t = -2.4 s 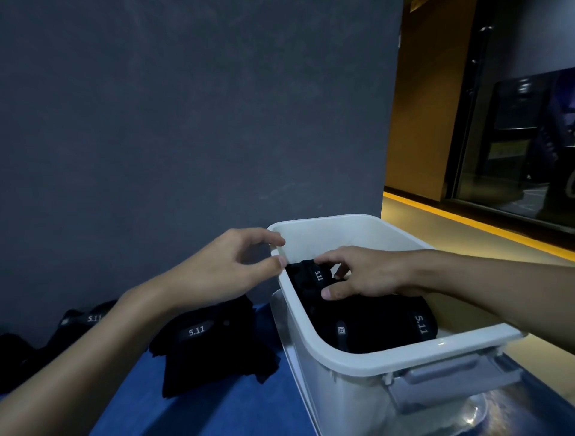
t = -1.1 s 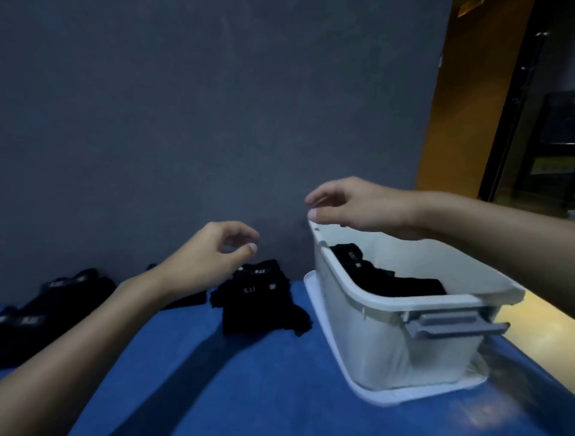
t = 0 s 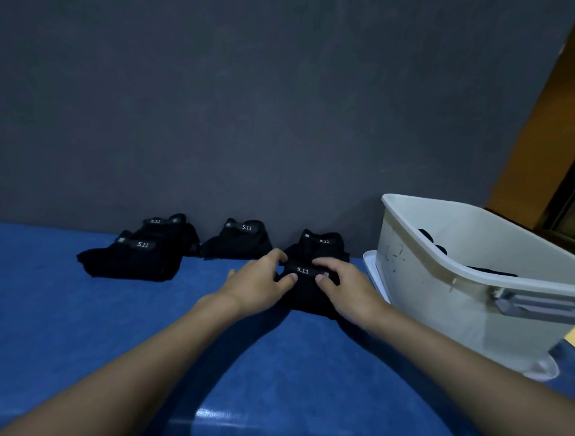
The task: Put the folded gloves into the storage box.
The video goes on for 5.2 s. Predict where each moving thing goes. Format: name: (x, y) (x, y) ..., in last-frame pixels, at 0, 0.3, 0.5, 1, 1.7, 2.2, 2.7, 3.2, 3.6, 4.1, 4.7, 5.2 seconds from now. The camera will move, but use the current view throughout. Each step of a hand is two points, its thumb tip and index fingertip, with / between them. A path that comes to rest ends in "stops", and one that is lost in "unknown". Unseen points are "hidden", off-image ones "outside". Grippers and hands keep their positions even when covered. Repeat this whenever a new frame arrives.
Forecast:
folded black 5.11 gloves: (308, 288) (313, 298) (311, 301) (324, 293) (426, 170) (493, 213) (455, 241) (445, 250) (457, 254) (463, 257) (460, 250) (460, 250)
left hand: (297, 272)/(287, 261) (303, 279)/(285, 267) (300, 283)/(288, 267) (307, 266)/(308, 236) (439, 137)/(441, 110) (509, 192)/(508, 174) (467, 228)/(463, 222) (465, 241)/(461, 231) (467, 254)/(453, 241) (469, 268)/(451, 249) (462, 261)/(455, 243) (469, 216)/(466, 220)
right hand: (318, 272)/(312, 256) (311, 287)/(319, 268) (312, 293)/(317, 270) (318, 285)/(322, 257) (434, 159)/(443, 138) (541, 235)/(543, 201) (545, 245)/(537, 217) (545, 248)/(534, 225) (546, 248)/(535, 228) (544, 248)/(534, 228) (540, 247)/(534, 226) (550, 223)/(543, 205)

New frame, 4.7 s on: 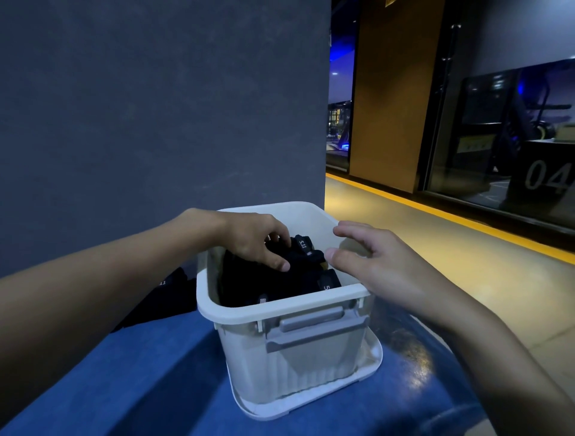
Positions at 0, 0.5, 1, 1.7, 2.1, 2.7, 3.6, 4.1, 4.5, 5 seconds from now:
folded black 5.11 gloves: hidden hidden hidden outside outside outside outside outside outside (229, 236)
left hand: (290, 268)/(290, 246) (262, 227)/(264, 230) (2, 327)/(18, 329) outside outside outside outside outside (117, 181)/(101, 135) (228, 198)/(218, 170)
right hand: (323, 245)/(329, 219) (301, 226)/(302, 205) outside outside outside outside outside outside (131, 213)/(149, 181) (262, 214)/(267, 177)

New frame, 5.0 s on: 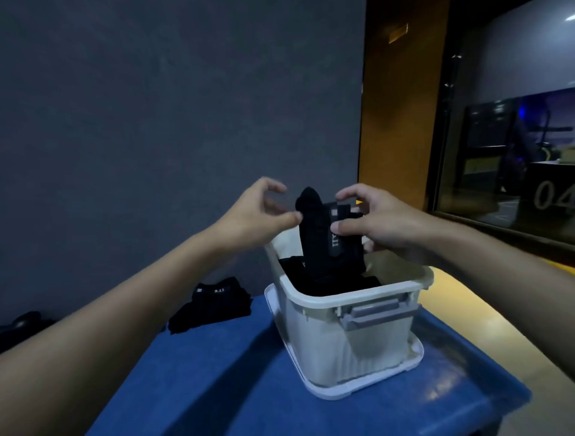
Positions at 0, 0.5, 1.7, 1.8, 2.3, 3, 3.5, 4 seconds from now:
folded black 5.11 gloves: (330, 241) (310, 269) (319, 278) (328, 281) (336, 285) (321, 287) stops
left hand: (302, 215)/(290, 194) (288, 260)/(286, 244) (312, 264)/(312, 264) (316, 269)/(325, 258) (322, 284)/(331, 274) (268, 259)/(276, 252) (154, 358)/(158, 332) (152, 369)/(153, 352)
right hand: (329, 228)/(329, 200) (319, 271)/(311, 251) (332, 279)/(323, 262) (344, 264)/(336, 248) (360, 269)/(357, 247) (319, 246)/(316, 236) (171, 292)/(170, 287) (219, 290)/(241, 272)

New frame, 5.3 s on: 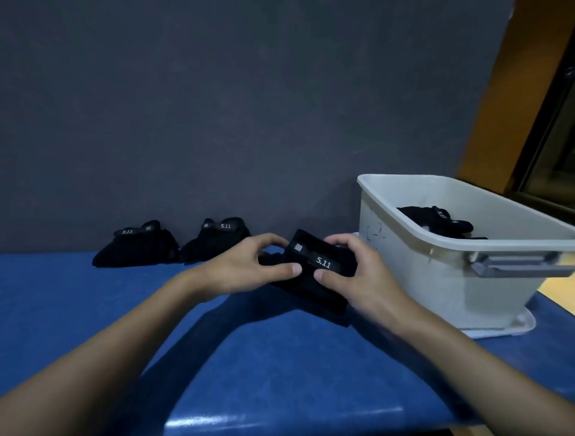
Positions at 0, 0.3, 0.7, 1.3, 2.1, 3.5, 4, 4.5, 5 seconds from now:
folded black 5.11 gloves: (316, 274) (322, 274) (342, 255) (457, 147) (489, 220) (488, 234) stops
folded black 5.11 gloves: (217, 240) (217, 240) (217, 240) (217, 240) (217, 240) (217, 240) (217, 240) (217, 240) (229, 243)
left hand: (302, 268)/(297, 251) (299, 265)/(307, 234) (341, 236)/(353, 200) (449, 112)/(461, 96) (497, 202)/(504, 197) (464, 225)/(485, 215) (447, 191)/(457, 184) (258, 192)/(267, 192) (198, 243)/(208, 227)
right hand: (314, 272)/(321, 245) (327, 279)/(332, 243) (350, 258)/(352, 231) (542, 170)/(543, 140) (558, 220)/(541, 186) (559, 223)/(540, 191) (531, 208)/(530, 180) (294, 194)/(291, 179) (222, 229)/(239, 222)

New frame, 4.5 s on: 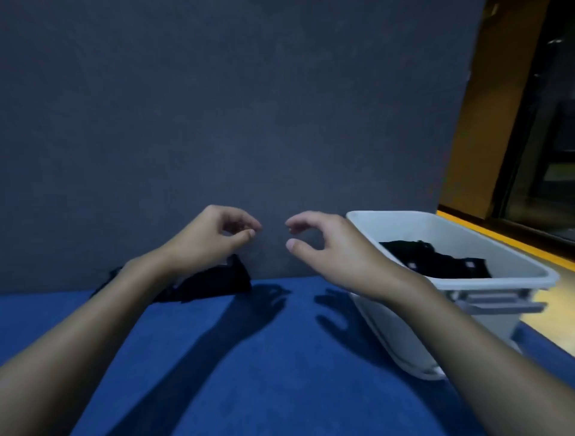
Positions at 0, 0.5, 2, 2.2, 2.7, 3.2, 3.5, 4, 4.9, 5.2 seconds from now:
folded black 5.11 gloves: (216, 280) (231, 280) (287, 259) (303, 235) (324, 199) (392, 194) (391, 215) (382, 242) (387, 243) (386, 239)
left hand: (252, 233)/(260, 233) (192, 281)/(202, 264) (268, 245)/(261, 234) (273, 226)/(259, 211) (334, 166)/(302, 134) (404, 158)/(366, 144) (380, 215)/(370, 204) (380, 233)/(373, 235) (381, 226)/(374, 226) (303, 225)/(302, 221)
right hand: (286, 238)/(282, 222) (215, 266)/(232, 258) (290, 249)/(304, 234) (318, 224)/(336, 214) (343, 205)/(358, 197) (423, 186)/(437, 159) (407, 207)/(414, 185) (386, 232)/(385, 222) (394, 233)/(393, 212) (334, 220)/(334, 208)

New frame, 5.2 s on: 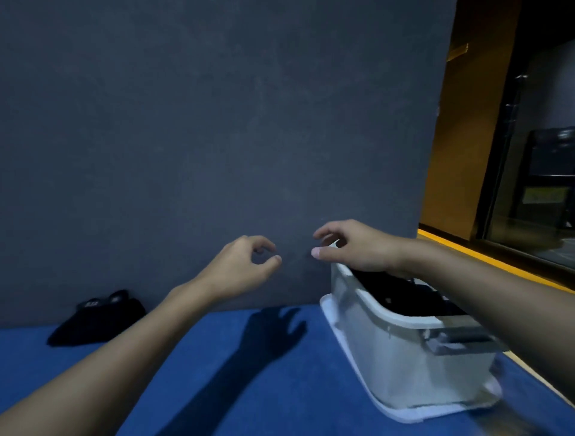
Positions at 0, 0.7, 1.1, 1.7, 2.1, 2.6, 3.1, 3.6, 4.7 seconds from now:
folded black 5.11 gloves: (97, 321) (110, 320) (118, 322) (149, 306) (214, 278) (329, 242) (408, 244) (404, 261) (419, 276)
left hand: (279, 256)/(278, 252) (81, 323)/(79, 309) (91, 316)/(77, 309) (127, 307)/(114, 301) (199, 267)/(191, 258) (323, 219)/(326, 196) (416, 220)/(423, 209) (409, 246)/(418, 246) (400, 265)/(397, 258)
right hand: (309, 252)/(311, 239) (117, 309)/(143, 289) (105, 314)/(126, 303) (149, 299)/(162, 273) (213, 275)/(232, 246) (347, 223)/(341, 216) (441, 231)/(443, 226) (468, 272)/(463, 254) (474, 286)/(473, 274)

